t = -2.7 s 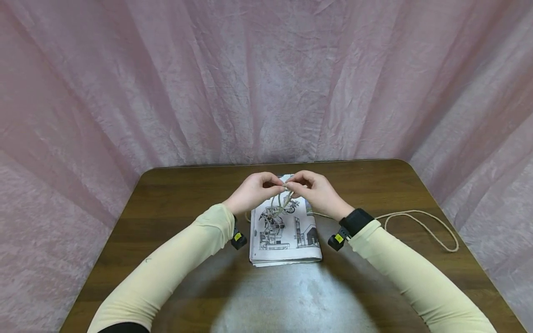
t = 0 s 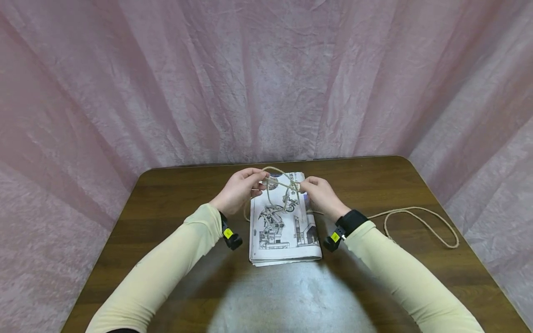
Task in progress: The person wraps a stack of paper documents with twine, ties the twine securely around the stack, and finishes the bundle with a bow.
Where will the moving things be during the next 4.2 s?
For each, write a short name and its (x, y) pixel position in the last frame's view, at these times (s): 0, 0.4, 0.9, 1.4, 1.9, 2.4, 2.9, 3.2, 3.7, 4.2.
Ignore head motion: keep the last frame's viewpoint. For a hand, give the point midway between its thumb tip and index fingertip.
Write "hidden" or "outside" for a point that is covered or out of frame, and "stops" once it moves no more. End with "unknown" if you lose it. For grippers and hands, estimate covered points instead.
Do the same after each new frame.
beige twine: (283, 185) (284, 181) (287, 164) (304, 174) (306, 202) (310, 200) stops
left hand: (264, 175) (248, 169) (250, 172) (258, 183) (260, 181) (259, 173) (263, 168) (262, 170) (263, 174) (265, 175)
right hand: (299, 189) (314, 190) (363, 150) (369, 150) (383, 187) (381, 212) (354, 185) (363, 195) (362, 219) (368, 216)

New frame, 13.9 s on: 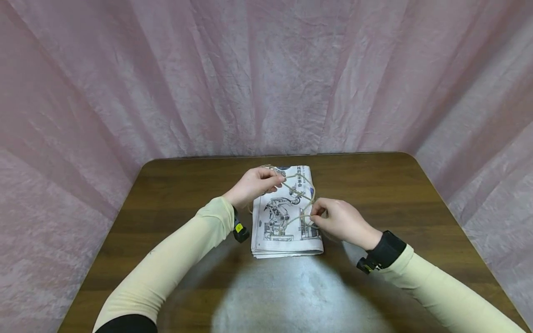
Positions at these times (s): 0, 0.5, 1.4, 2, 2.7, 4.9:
left hand: (281, 181) (282, 180) (280, 183) (281, 189) (282, 192) (278, 189)
right hand: (310, 217) (333, 207) (308, 196) (297, 185) (299, 184) unknown

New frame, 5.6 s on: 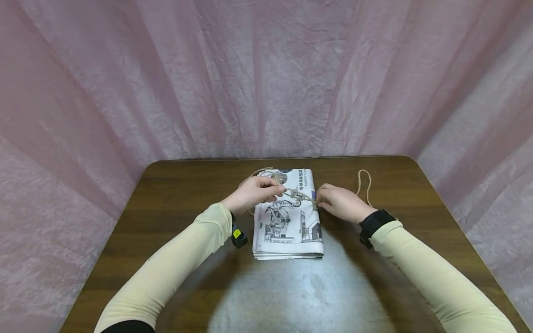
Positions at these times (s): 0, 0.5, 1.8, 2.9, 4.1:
beige twine: (297, 195) (295, 194) (287, 182) (281, 206) (282, 207)
left hand: (282, 190) (281, 190) (247, 167) (186, 205) (188, 197)
right hand: (315, 205) (315, 186) (336, 185) (356, 211) (345, 200)

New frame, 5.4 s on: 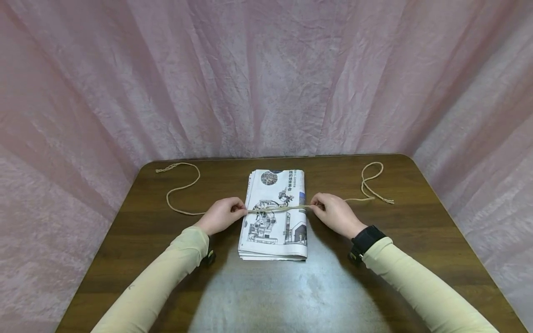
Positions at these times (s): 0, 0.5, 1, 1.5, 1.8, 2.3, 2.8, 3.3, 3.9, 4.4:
left hand: (244, 212) (245, 213) (243, 217) (244, 209) (245, 212) (243, 219) (240, 218) (243, 228) (264, 259) (262, 260)
right hand: (308, 207) (305, 206) (304, 209) (301, 214) (303, 213) (309, 209) (312, 211) (309, 201) (285, 187) (292, 191)

